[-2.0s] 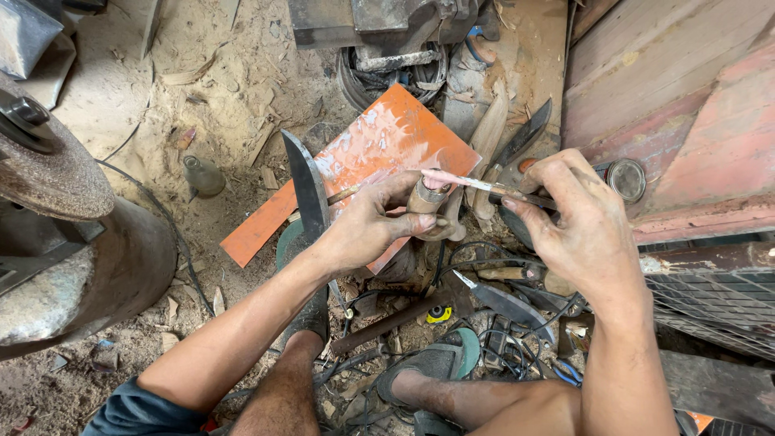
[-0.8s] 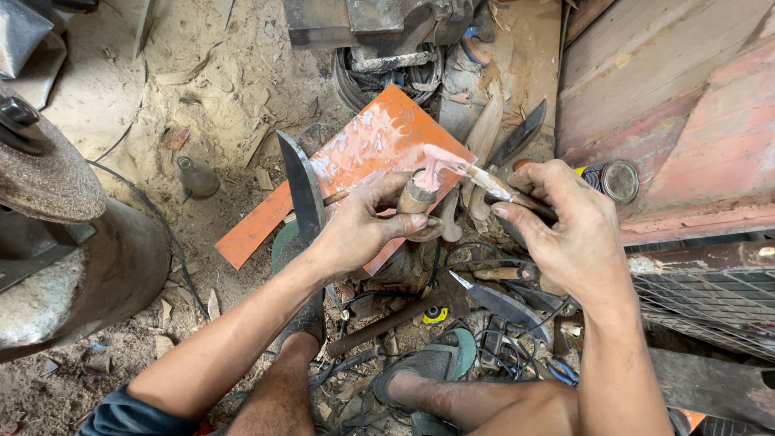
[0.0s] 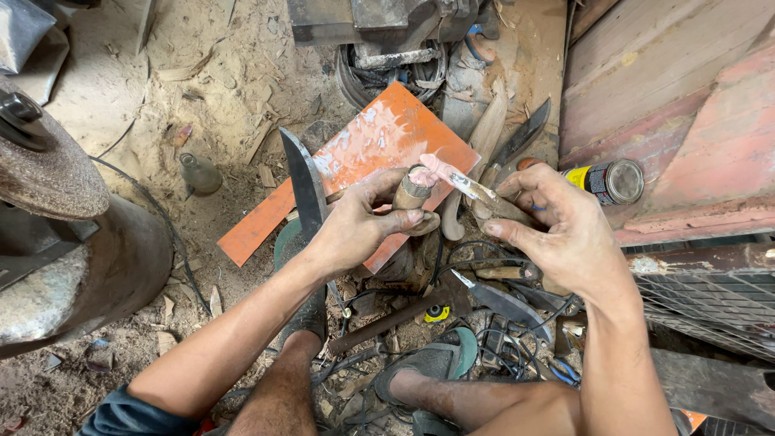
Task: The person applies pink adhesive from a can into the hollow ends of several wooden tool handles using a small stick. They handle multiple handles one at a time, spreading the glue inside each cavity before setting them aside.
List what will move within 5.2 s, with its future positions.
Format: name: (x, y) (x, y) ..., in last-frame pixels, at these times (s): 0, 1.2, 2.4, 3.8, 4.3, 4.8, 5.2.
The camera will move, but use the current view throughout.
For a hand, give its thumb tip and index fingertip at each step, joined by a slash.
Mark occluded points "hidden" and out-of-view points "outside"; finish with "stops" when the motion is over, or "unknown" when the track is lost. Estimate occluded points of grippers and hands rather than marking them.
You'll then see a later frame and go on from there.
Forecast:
brown wooden handle with metal ferrule: (413, 199) (360, 168) (330, 163) (381, 193) stops
wooden applicator stick: (478, 193) (432, 180) (376, 218) (426, 198) (427, 196) (436, 187) (429, 194)
left hand: (419, 220)/(422, 178) (372, 188)/(367, 144) (341, 180)/(338, 144) (393, 211)/(384, 176) stops
right hand: (493, 227)/(506, 194) (447, 195)/(449, 181) (391, 227)/(387, 218) (432, 213)/(440, 201) (450, 213)/(452, 202) (458, 201)/(462, 184) (449, 212)/(454, 194)

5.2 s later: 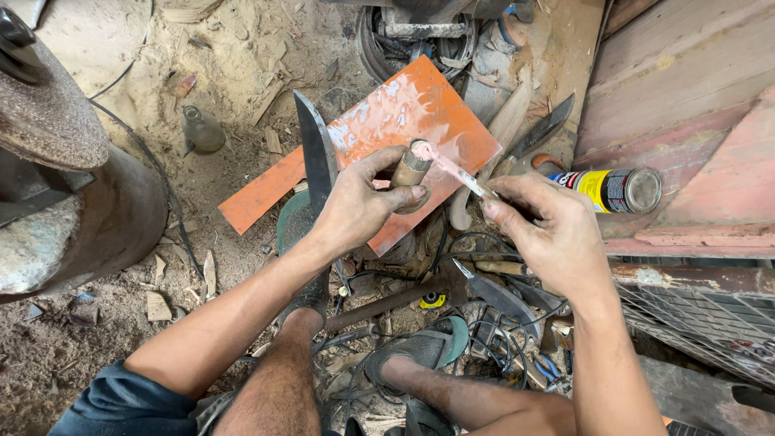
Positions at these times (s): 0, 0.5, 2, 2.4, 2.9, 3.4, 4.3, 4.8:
brown wooden handle with metal ferrule: (411, 174) (411, 175) (407, 177) (417, 194) (468, 237) outside (625, 341) (625, 293)
wooden applicator stick: (475, 185) (479, 180) (412, 187) (420, 191) (422, 199) (425, 206) stops
left hand: (421, 197)/(415, 157) (421, 200)/(413, 161) (396, 188)/(401, 146) (400, 192)/(414, 155) (431, 227)/(442, 195) (533, 348)/(534, 310) (453, 345)/(444, 314) (377, 247)/(374, 233)
right hand: (489, 207)/(496, 187) (493, 190)/(497, 180) (410, 195)/(422, 185) (415, 196)/(427, 182) (423, 251)/(431, 223) (670, 392)/(696, 374) (572, 323)/(585, 320) (575, 279)/(590, 270)

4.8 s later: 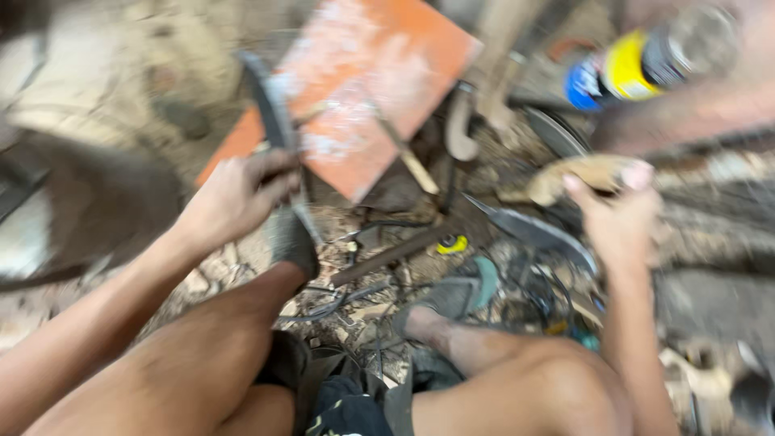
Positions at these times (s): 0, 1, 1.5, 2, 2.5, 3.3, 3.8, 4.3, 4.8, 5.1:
brown wooden handle with metal ferrule: (587, 174) (192, 128) (124, 240) (123, 273) (112, 279) (125, 283) stops
curved dark steel blade: (274, 121) (216, 180) (195, 259) (188, 262) stops
knife with wooden handle: (518, 55) (518, 55) (518, 55) (518, 55) (518, 55) (518, 55) (518, 55) (518, 55) (518, 55) (546, 20)
left hand: (287, 183)/(291, 169) (147, 277)/(141, 259) (145, 327)/(131, 309) (139, 283)/(115, 272) (121, 278)/(105, 272) (141, 292)/(110, 300) (189, 243)/(206, 244) (293, 296)/(301, 281) (297, 289)/(303, 307) (297, 282)/(312, 278)
right hand: (568, 179)/(591, 163) (171, 158)/(172, 106) (125, 271)/(103, 236) (128, 298)/(114, 271) (158, 289)/(163, 272) (156, 268)/(167, 260) (285, 180)/(309, 187) (483, 146)/(482, 140) (481, 103)/(514, 90) (492, 100)/(503, 102)

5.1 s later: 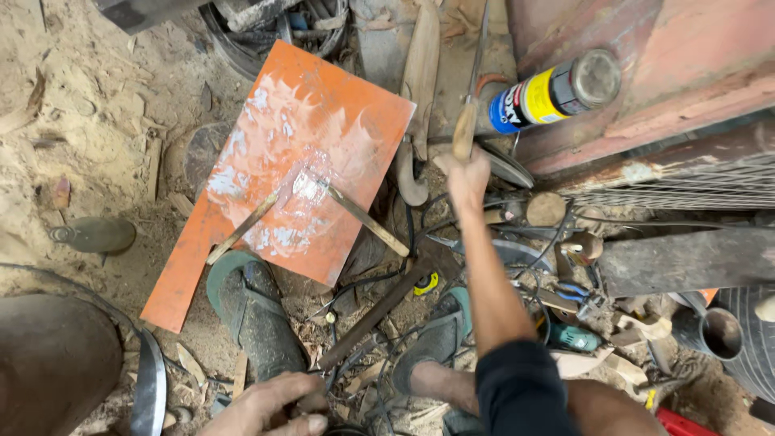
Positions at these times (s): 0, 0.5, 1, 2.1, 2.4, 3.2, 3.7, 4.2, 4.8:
knife with wooden handle: (473, 79) (397, 185) (368, 370) (453, 120) (446, 108) (438, 128) (431, 143) stops
pale wooden sheath: (421, 70) (421, 70) (421, 70) (421, 70) (421, 70) (434, 131) (220, 175) outside (133, 365)
long dark steel blade: hidden hidden hidden hidden hidden hidden (205, 335) (448, 218) (545, 258)
pale wooden handle with metal ferrule: (409, 177) (409, 177) (409, 177) (409, 177) (409, 177) (420, 267) (317, 422) (499, 396) (546, 360)
left hand: (314, 400)/(323, 385) (422, 310)/(358, 178) outside/(393, 366) (371, 394)/(367, 353) (342, 387)/(340, 353) (368, 189)/(335, 157) unknown
right hand: (444, 154)/(452, 152) (328, 349)/(343, 334) (397, 363)/(402, 337) (435, 162)/(453, 167) (420, 150)/(447, 142) (385, 287)/(397, 257) outside (472, 414)/(477, 397) (518, 361)/(526, 359)

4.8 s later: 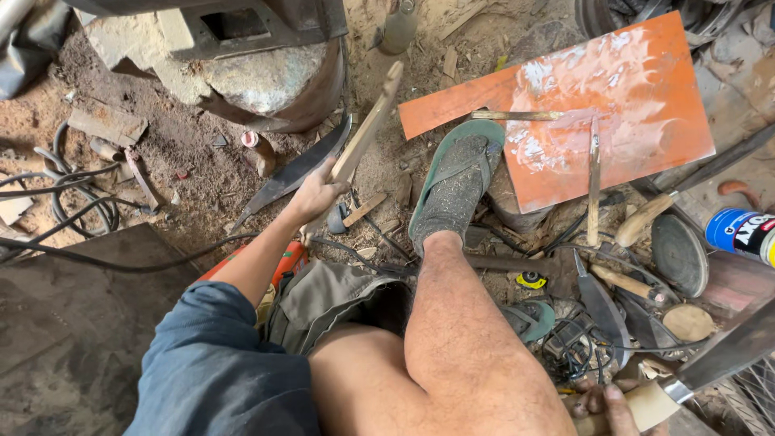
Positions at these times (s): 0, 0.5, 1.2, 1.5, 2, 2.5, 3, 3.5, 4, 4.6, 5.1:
pale wooden sheath: (363, 133) (355, 192) (369, 167) stops
long dark steel blade: (733, 348) outside outside outside outside outside outside outside outside (410, 113) (411, 178)
pale wooden handle with metal ferrule: (636, 409) (632, 380) (497, 299) (564, 284) (565, 273) hidden hidden hidden hidden hidden (488, 233)
small dark metal hammer: hidden hidden hidden hidden hidden (533, 312) (500, 324) (502, 317) hidden hidden hidden
left hand: (349, 186)/(343, 160) (364, 181)/(356, 159) (711, 187)/(678, 196) (640, 194)/(626, 194) (624, 205)/(608, 206) (612, 257)/(611, 237) (620, 254)/(622, 237) (630, 237)/(629, 221) (642, 142)/(629, 141) (363, 146)/(347, 132) (401, 187)/(401, 182)
right hand: (612, 390)/(617, 395) (595, 358)/(612, 356) (491, 288)/(509, 282) (531, 290)/(521, 288) (457, 267)/(452, 281) (538, 305)/(534, 309) (526, 290)/(521, 299) (517, 293)/(516, 303) (447, 260)/(456, 249) (437, 211)/(429, 211) (480, 228)/(493, 222)

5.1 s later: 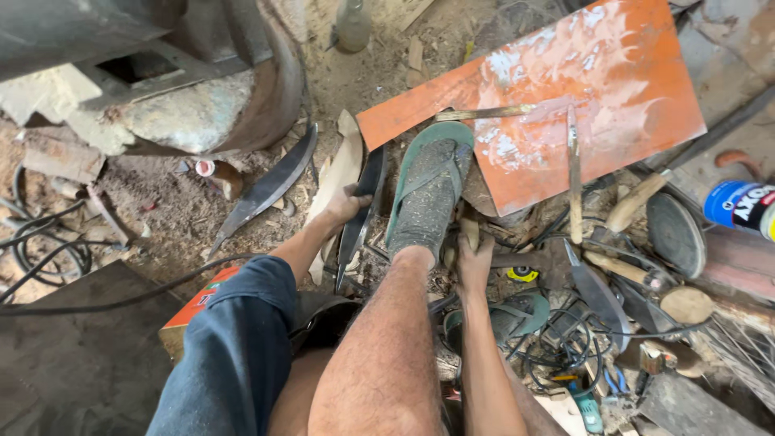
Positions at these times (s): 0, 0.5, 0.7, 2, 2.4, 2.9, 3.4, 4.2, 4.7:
wooden applicator stick: (574, 176) (574, 176) (574, 176) (574, 176) (575, 160) (620, 161) (606, 156) (581, 149) (544, 157)
long dark steel blade: (361, 212) (402, 228) stops
pale wooden handle with metal ferrule: (470, 236) (478, 269) (516, 285) (501, 237) (480, 128) (476, 145) (513, 116) (507, 105) (502, 98)
left hand: (375, 196)/(376, 188) (357, 210)/(361, 197) (367, 210)/(365, 202) (524, 239)/(524, 217) (500, 145)/(495, 104) (495, 163)/(486, 139) (516, 122)/(507, 98) (510, 127)/(500, 94) (479, 103)/(495, 84)
right hand: (461, 232)/(475, 223) (476, 278)/(489, 271) (511, 293)/(536, 280) (526, 284)/(547, 262) (571, 194)/(596, 188) (621, 194)/(634, 169) (603, 189)/(613, 167) (586, 188)/(588, 158) (562, 191)/(560, 164)

